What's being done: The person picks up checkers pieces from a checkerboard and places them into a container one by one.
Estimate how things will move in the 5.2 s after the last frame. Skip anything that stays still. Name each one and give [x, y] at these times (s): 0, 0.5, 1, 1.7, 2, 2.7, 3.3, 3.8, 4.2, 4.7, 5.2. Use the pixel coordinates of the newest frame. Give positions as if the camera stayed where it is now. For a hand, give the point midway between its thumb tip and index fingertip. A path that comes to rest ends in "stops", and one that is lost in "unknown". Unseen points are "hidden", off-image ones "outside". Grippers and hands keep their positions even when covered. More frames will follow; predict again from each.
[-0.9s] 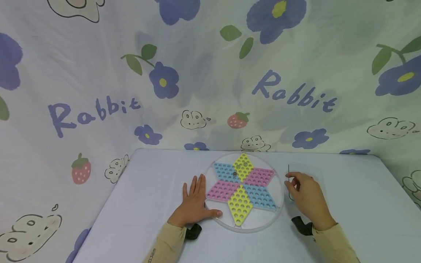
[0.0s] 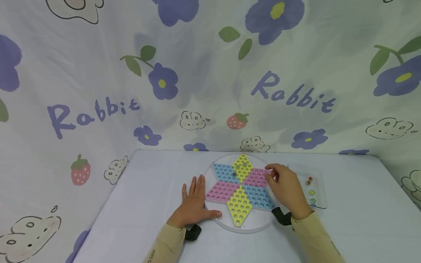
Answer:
right hand: [260, 173] [250, 170] [241, 169] [231, 168] [227, 170] [225, 173] [226, 175] [227, 177] [226, 176] [226, 173] [226, 169]

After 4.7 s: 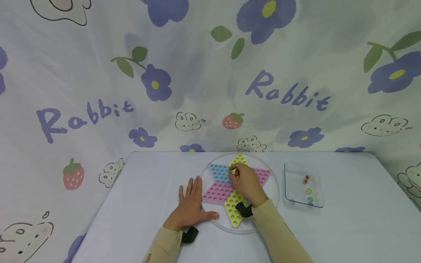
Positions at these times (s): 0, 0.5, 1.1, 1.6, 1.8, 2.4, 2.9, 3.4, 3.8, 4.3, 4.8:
dark amber glass marble: [231, 172] [232, 168] [231, 168] [239, 168] [245, 168] [261, 171] [272, 176] [283, 179] [289, 182] [292, 186] [292, 187]
right hand: [222, 174] [222, 169] [221, 170] [231, 169] [236, 170] [253, 173] [265, 178] [276, 182] [282, 184] [285, 187] [284, 189]

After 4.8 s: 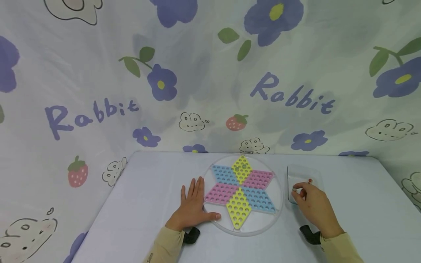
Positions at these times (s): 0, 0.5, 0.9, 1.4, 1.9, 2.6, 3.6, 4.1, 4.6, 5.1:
right hand: [287, 191] [287, 188] [280, 183] [269, 178] [260, 173] [248, 169] [239, 164] stops

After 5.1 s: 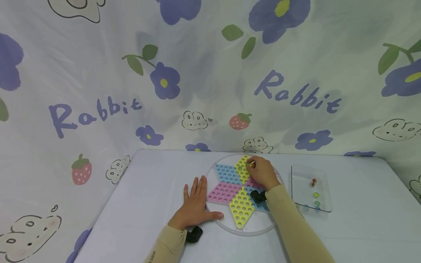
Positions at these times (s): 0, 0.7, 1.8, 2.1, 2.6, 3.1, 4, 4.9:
clear glass marble: [248, 164] [249, 164] [252, 165] [253, 166] [258, 168] [265, 171] [279, 179] [294, 188]
right hand: [240, 165] [241, 165] [244, 166] [246, 167] [251, 169] [258, 173] [273, 182] [287, 190]

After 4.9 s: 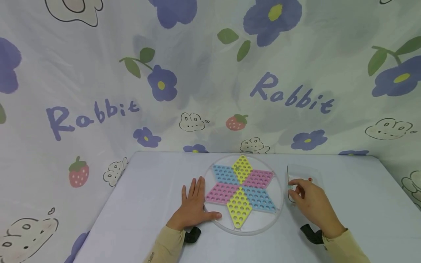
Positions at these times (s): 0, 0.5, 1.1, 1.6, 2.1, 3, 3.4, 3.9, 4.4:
clear glass marble: [290, 187] [294, 190] [295, 190] [291, 198] hidden hidden hidden hidden hidden
right hand: [284, 189] [288, 191] [288, 192] [288, 192] [287, 187] [275, 179] [269, 179] [259, 176] [250, 174]

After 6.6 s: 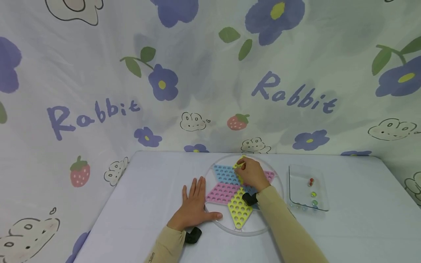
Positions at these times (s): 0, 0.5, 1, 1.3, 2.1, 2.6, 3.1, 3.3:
right hand: [229, 167] [229, 169] [230, 170] [231, 169] [230, 168] [232, 168] [236, 169] [237, 170]

